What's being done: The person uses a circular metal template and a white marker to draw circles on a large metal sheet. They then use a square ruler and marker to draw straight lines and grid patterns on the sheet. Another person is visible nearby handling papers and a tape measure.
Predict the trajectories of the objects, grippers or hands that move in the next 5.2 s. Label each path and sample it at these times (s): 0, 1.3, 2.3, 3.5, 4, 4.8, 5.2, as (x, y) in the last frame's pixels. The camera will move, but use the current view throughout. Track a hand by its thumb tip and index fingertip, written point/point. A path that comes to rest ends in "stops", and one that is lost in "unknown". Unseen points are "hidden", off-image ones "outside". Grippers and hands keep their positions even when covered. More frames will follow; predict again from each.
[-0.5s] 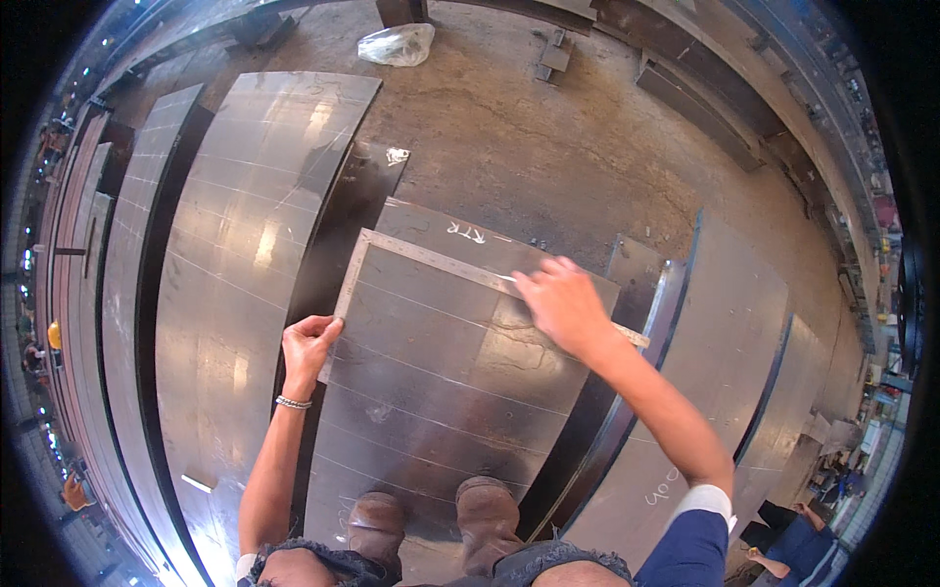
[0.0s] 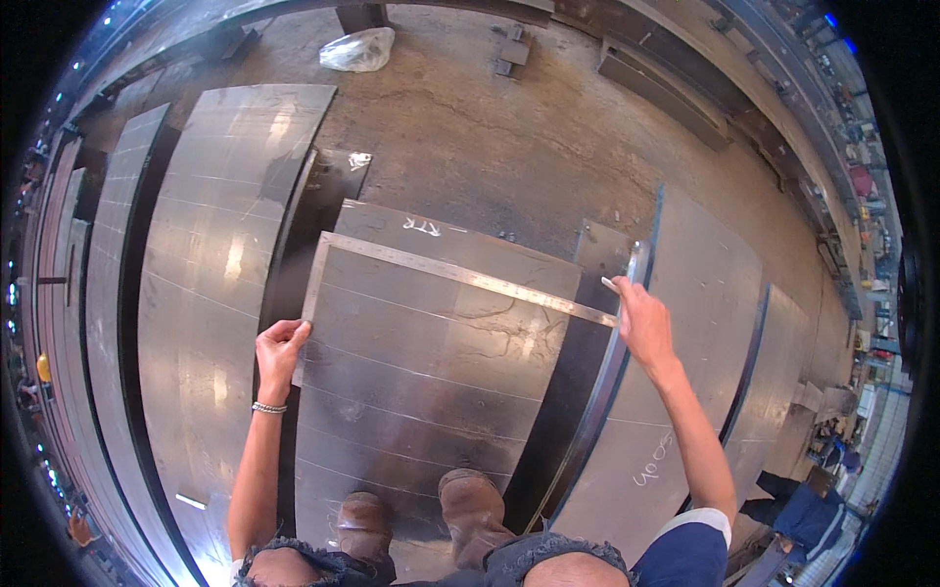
metal L-shaped square ruler: (426, 266) (428, 233) (411, 225) (422, 234) (459, 239) (486, 255) (465, 239)
white marker: (609, 285) (609, 255) (596, 254) (514, 248) (345, 197) (378, 200) (350, 201)
left hand: (306, 325)/(305, 324) (314, 297)/(313, 299) (318, 296)/(316, 300) (313, 298)/(312, 300) (318, 296)/(315, 300) (304, 307)/(302, 311) (319, 294)/(316, 300)
right hand: (628, 307)/(619, 288) (596, 294)/(606, 264) (595, 282)/(595, 263) (531, 258)/(529, 243) (362, 205)/(359, 200) (367, 215)/(365, 217) (367, 204)/(363, 204)

